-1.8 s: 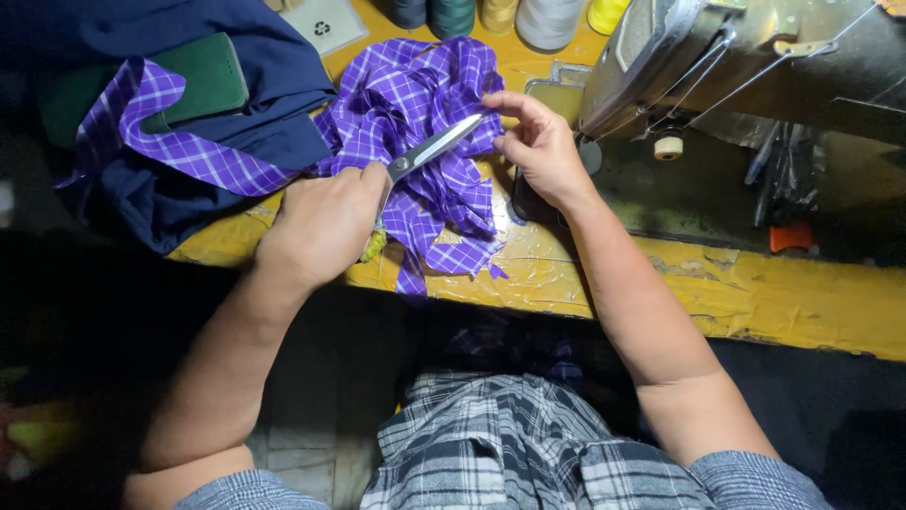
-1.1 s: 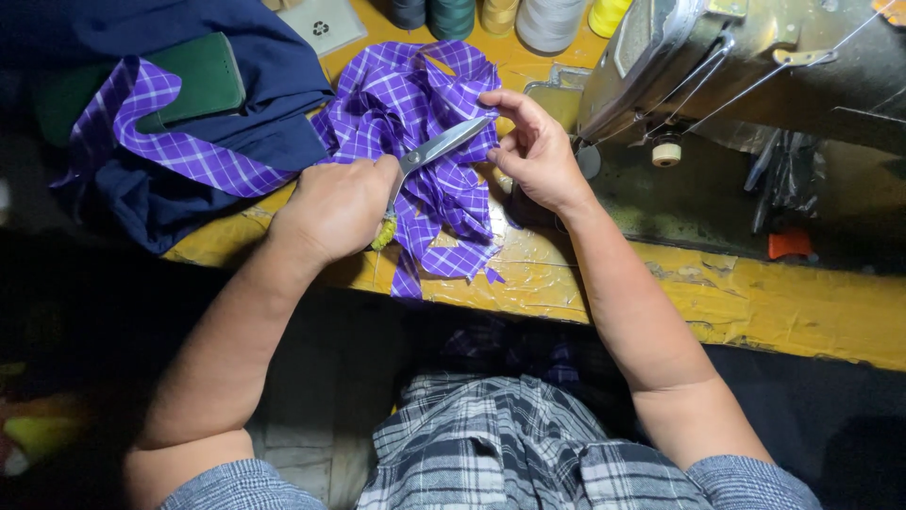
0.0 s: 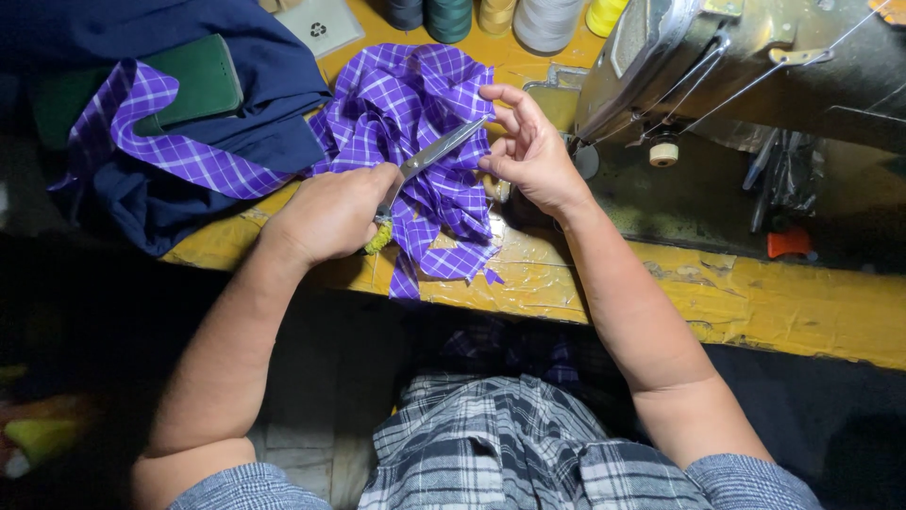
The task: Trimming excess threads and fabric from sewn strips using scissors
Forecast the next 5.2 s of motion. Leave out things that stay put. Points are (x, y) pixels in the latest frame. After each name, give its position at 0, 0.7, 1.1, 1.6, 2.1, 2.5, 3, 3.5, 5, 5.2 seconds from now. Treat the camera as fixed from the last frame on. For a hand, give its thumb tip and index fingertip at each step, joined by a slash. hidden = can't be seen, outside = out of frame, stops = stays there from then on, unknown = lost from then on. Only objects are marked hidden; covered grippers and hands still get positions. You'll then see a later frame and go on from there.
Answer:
scissors with yellow-wrapped handles: (409, 169) (439, 207) (460, 241) (463, 213) (462, 196) (444, 187) (435, 175) stops
left hand: (364, 221)/(383, 194) (445, 287)/(456, 237) (479, 305)/(488, 261) (480, 272)/(487, 229) (471, 262)/(480, 218) (447, 251)/(453, 199) (417, 238)/(429, 200) (408, 238)/(429, 196) stops
right hand: (479, 162)/(482, 96) (500, 118)/(499, 113) (500, 115)/(506, 109) (504, 113)/(507, 112) (506, 113)/(512, 114) (508, 112)/(511, 116) (502, 119)/(505, 121) (498, 122)/(501, 124) (485, 134)/(483, 130) (484, 136)/(483, 130)

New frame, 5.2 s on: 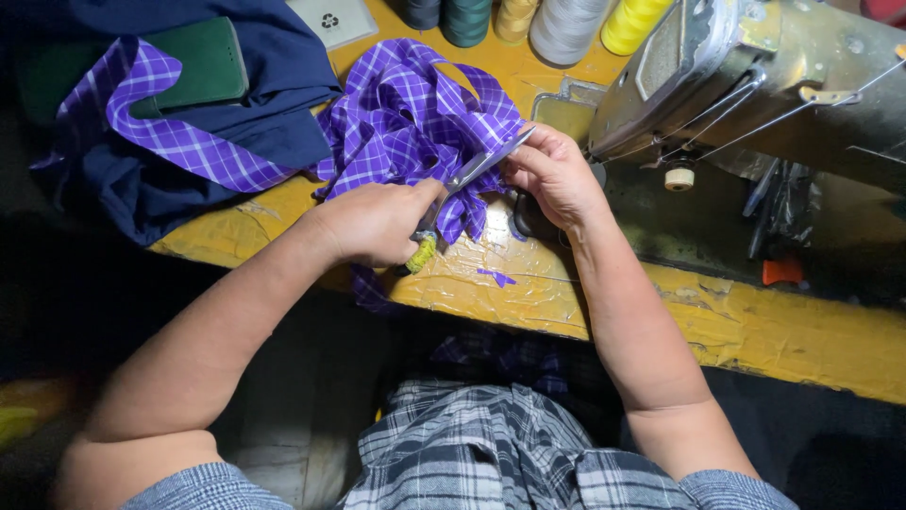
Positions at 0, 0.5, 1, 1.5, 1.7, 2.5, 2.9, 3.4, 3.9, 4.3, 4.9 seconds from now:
scissors with yellow-wrapped handles: (453, 186) (455, 182) (427, 195) (476, 341) (566, 374) (640, 300) (680, 357) stops
long purple plaid fabric strip: (415, 125) (416, 125) (412, 145) (412, 145) (412, 145) (412, 145) (407, 139) (438, 207) (495, 240) (436, 242) (538, 230)
left hand: (412, 248)/(436, 199) (409, 244)/(433, 196) (423, 226)/(430, 193) (446, 359)/(464, 288) (526, 363)/(544, 326) (629, 297)/(630, 273) (422, 258)/(406, 221) (463, 459)/(490, 453) (390, 455)/(412, 402) (482, 450)/(518, 444) (341, 414)/(354, 398)
right hand: (498, 146)/(497, 139) (498, 147)/(500, 144) (503, 170)/(509, 167) (580, 365)/(568, 359) (595, 407)/(586, 412) (496, 432)/(483, 411) (540, 332)/(545, 307) (497, 351)/(418, 328) (442, 463)/(430, 458) (480, 482)/(449, 454) (642, 288)/(633, 234)

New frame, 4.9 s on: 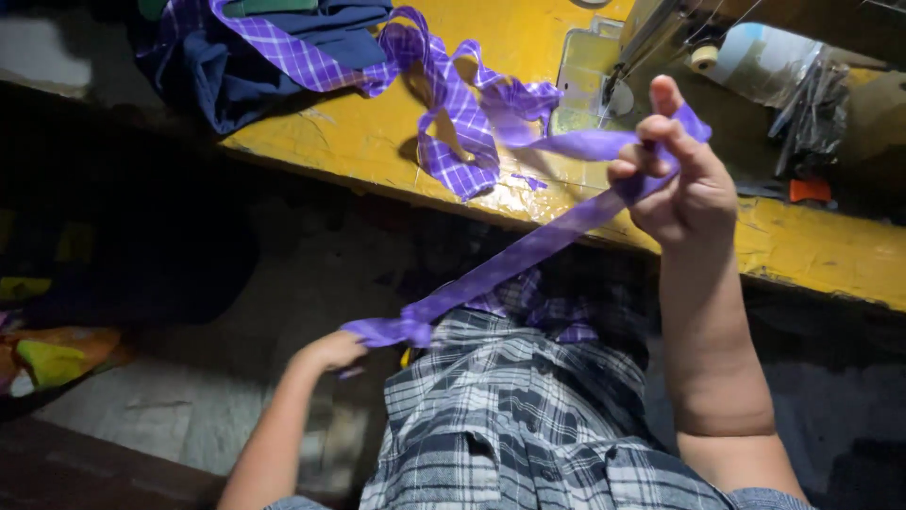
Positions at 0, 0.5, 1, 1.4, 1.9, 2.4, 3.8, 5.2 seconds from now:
long purple plaid fabric strip: (566, 149) (514, 181) (512, 147) (564, 101) (589, 207) (556, 165) (490, 132) (386, 188)
left hand: (366, 349)/(379, 338) (424, 240)/(418, 249) (448, 260)/(469, 262) (408, 314)/(426, 306) (341, 332)/(333, 300) (391, 258)/(396, 238) (358, 306)/(371, 289) outside
right hand: (668, 125)/(659, 85) (580, 369)/(533, 362) (541, 279)/(514, 269) (661, 178)/(665, 137) (657, 124)/(636, 98) (631, 72)/(616, 36) (502, 141)/(472, 135) (505, 323)/(489, 331)

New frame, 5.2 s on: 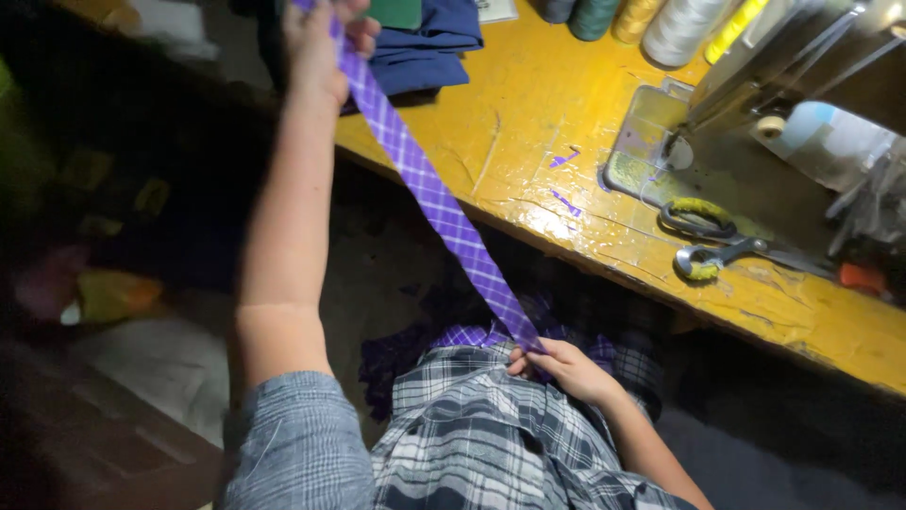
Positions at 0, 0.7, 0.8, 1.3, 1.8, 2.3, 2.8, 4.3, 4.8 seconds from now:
scissors with yellow-wrapped handles: (739, 246) (770, 245) (754, 244) (795, 234) (811, 228) stops
long purple plaid fabric strip: (439, 205) (524, 227) (509, 213) (468, 195) (467, 181) (557, 212) (598, 182) (657, 172) (649, 179)
left hand: outside (594, 183)/(615, 184) (568, 156)/(582, 153) (496, 116)/(511, 115) (507, 138)/(522, 114) (621, 164)/(643, 149) (603, 186)/(620, 165) (620, 188)/(636, 173) (631, 193)/(639, 186)
right hand: (527, 354)/(510, 359) (645, 250)/(687, 205) (652, 256)/(678, 216) (728, 256)/(720, 219) (507, 289)/(488, 243) (676, 205)/(696, 179) (658, 199)/(661, 181) (689, 182)/(670, 168) (679, 188)/(661, 172)

